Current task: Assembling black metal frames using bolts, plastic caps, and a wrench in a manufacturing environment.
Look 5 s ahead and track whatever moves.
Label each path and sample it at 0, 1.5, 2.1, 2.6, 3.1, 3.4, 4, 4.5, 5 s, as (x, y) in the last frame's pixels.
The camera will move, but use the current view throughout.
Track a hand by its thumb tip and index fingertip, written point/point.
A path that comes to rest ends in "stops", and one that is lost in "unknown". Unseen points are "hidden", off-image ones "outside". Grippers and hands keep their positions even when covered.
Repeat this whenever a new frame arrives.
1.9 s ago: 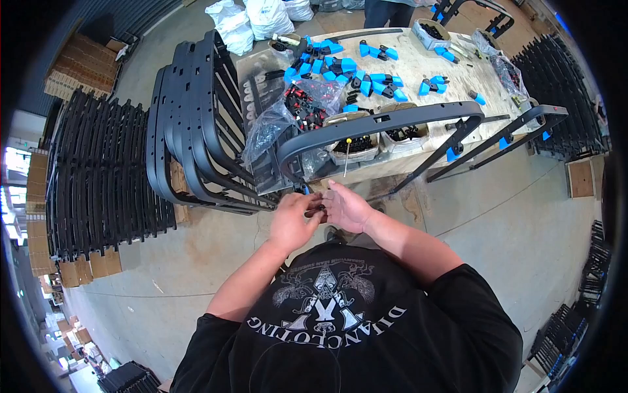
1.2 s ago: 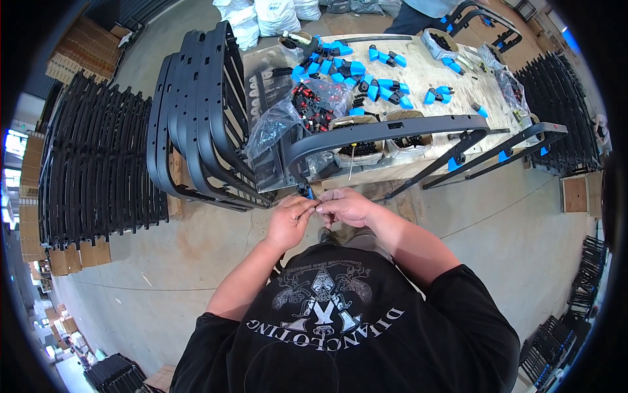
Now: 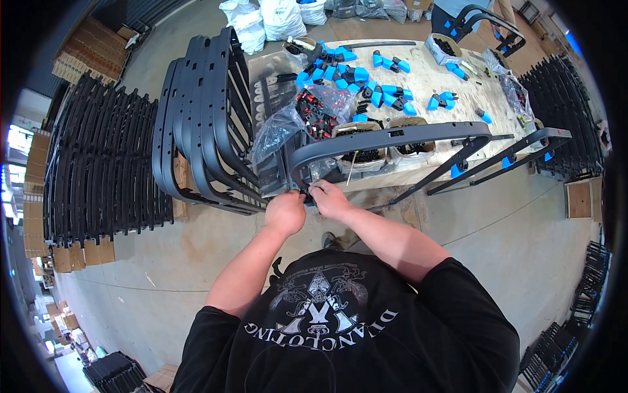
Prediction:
yellow and black T-handle hex key: (353, 161) hidden hidden (340, 209) (283, 215) (279, 202) (280, 201) stops
silver ratchet wrench: hidden hidden hidden (353, 200) (356, 204) (344, 212) (356, 212) (323, 203) (319, 202)
left hand: (302, 197)/(297, 202) (302, 197)/(297, 202) (304, 194)/(300, 199) (332, 222)/(329, 210) (285, 210)/(282, 204) (280, 194)/(281, 195) (286, 193)/(283, 192) (290, 191)/(291, 192) (296, 194)/(294, 199)
right hand: (312, 183)/(313, 189) (344, 144)/(352, 134) (339, 141)/(346, 132) (357, 217)/(354, 201) (355, 216)/(352, 208) (343, 222)/(341, 216) (346, 224)/(350, 211) (319, 208)/(327, 196) (318, 209)/(325, 203)

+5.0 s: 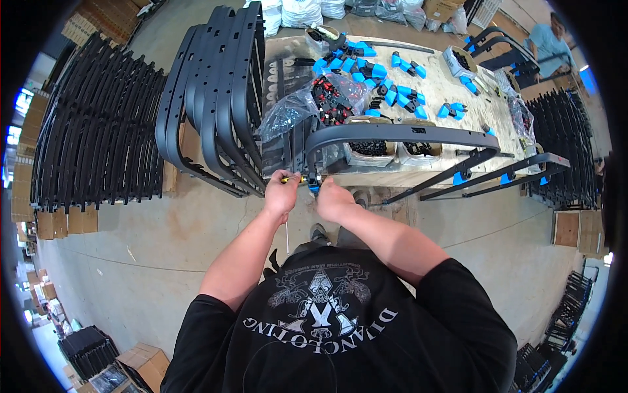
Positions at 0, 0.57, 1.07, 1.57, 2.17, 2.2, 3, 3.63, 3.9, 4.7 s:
yellow and black T-handle hex key: (287, 185) (286, 184) (287, 185) (285, 185) (285, 186) (283, 186) (286, 185) (282, 186) (287, 183) (418, 198)
silver ratchet wrench: (321, 191) (318, 213) (320, 205) (320, 194) (320, 195) (320, 205) (318, 199) (317, 202) (339, 185) (414, 217)
left hand: (300, 179)/(296, 185) (298, 177)/(293, 182) (295, 175)/(290, 179) (297, 178)/(292, 181) (296, 177)/(291, 180) (294, 177)/(289, 180) (293, 179)/(290, 178) (299, 196)/(292, 194) (303, 186)/(293, 190) (413, 208)/(411, 206)
right hand: (320, 197)/(327, 193) (315, 194)/(317, 193) (307, 198)/(307, 205) (314, 208)/(320, 207) (313, 203)/(323, 194) (314, 201)/(326, 190) (312, 217)/(326, 200) (308, 219)/(325, 199) (333, 199)/(337, 191) (416, 202)/(403, 198)

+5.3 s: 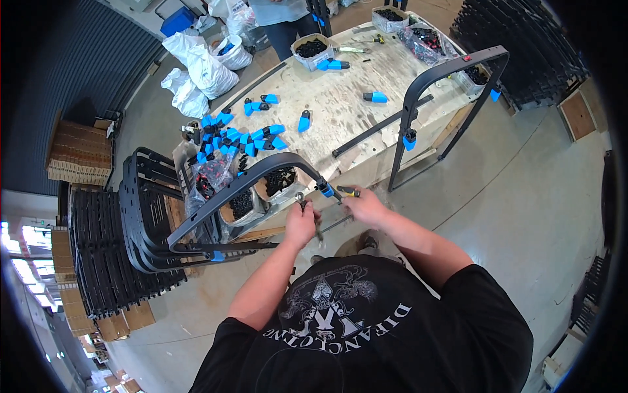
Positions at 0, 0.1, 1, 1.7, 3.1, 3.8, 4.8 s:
yellow and black T-handle hex key: (348, 193) (368, 191) (341, 183) (342, 177) (347, 173) stops
silver ratchet wrench: (310, 218) (311, 230) (325, 219) (304, 191) (332, 204) (336, 221) (332, 219)
left hand: (311, 205)/(313, 207) (315, 208)/(319, 210) (325, 205)/(326, 199) (328, 197)/(329, 203) (333, 197)/(334, 203) (333, 205)/(328, 210) (332, 206)/(320, 207)
right hand: (341, 195)/(341, 189) (352, 182)/(352, 180) (339, 170)/(344, 177) (338, 168)/(339, 170) (334, 175)/(349, 173) stops

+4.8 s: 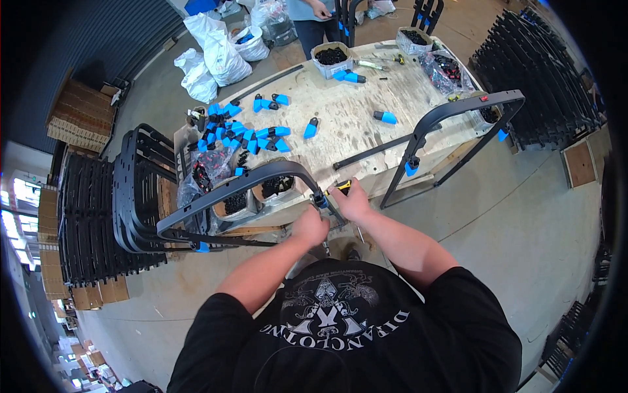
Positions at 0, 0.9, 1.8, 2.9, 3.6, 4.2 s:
black metal U-frame with blue caps: (232, 187) (232, 187) (232, 187) (232, 187) (234, 191) (239, 199)
yellow and black T-handle hex key: (343, 188) (341, 187) (346, 188) (356, 223) (316, 197) (279, 173)
silver ratchet wrench: (323, 231) (322, 230) (327, 233) (263, 245) hidden hidden
left hand: (325, 218)/(313, 217) (325, 217)/(319, 219) (324, 215)/(316, 213) (267, 244)/(271, 241) (212, 245)/(207, 242) (212, 253)/(212, 258)
right hand: (331, 191)/(346, 189) (329, 189)/(345, 185) (337, 219)/(349, 219) (359, 247)/(359, 250) (331, 213)/(346, 210) (324, 207)/(338, 202)

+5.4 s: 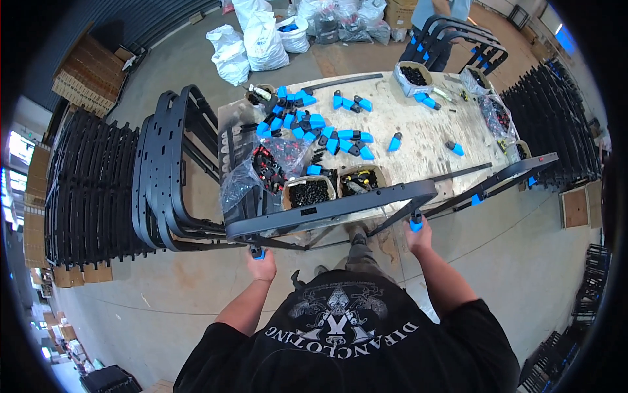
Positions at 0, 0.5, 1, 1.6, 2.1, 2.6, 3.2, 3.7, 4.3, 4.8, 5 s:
black metal U-frame with blue caps: (332, 208) (333, 218) (334, 212) (318, 201) (318, 213) (318, 213) (318, 213) (318, 213) (318, 213) (320, 210) (320, 206)
small red and black plastic clip: hidden hidden hidden hidden hidden hidden (276, 175) (303, 204) (307, 211) stops
left hand: (266, 250)/(254, 247) (267, 251)/(261, 246) (268, 250)/(262, 241) (267, 252)/(258, 244) (242, 179)/(243, 172) (261, 188)/(262, 184) (274, 185)/(274, 174) (300, 214)/(300, 201) (299, 228)/(303, 210) (302, 231)/(299, 206) (268, 231)/(252, 214)
right hand: (405, 224)/(414, 219) (402, 233)/(410, 213) (398, 221)/(400, 207) (288, 114)/(295, 103) (299, 168)/(302, 161) (295, 170)/(298, 161) (297, 163)/(301, 156) (298, 160)/(301, 151) (296, 160)/(300, 151) (301, 160)/(305, 154) (305, 156)/(310, 149)

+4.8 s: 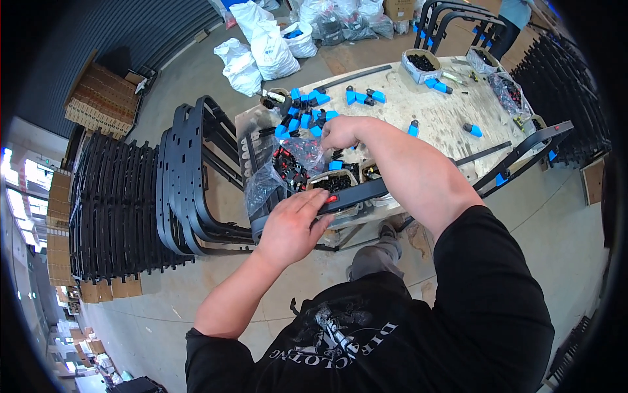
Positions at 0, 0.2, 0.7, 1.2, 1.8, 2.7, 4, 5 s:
black metal U-frame with blue caps: (345, 197) (346, 195) (357, 251) (434, 243) (562, 179) (516, 193) stops
small red and black plastic clip: (332, 199) (330, 198) (348, 257) (428, 255) (563, 183) (554, 141) hidden hidden
left hand: (329, 220)/(325, 195) (295, 224)/(278, 207) (296, 255)/(286, 251) (347, 260)/(339, 258) (543, 203)/(536, 195) (515, 174)/(511, 154) (153, 262)/(161, 267) (350, 337)/(339, 334)
right hand: (324, 153)/(327, 147) (328, 149)/(332, 142) (331, 200)/(338, 192) (504, 229)/(500, 225) (593, 195)/(588, 190) (509, 276)/(506, 279) (428, 261)/(433, 256) (367, 286)/(360, 276)

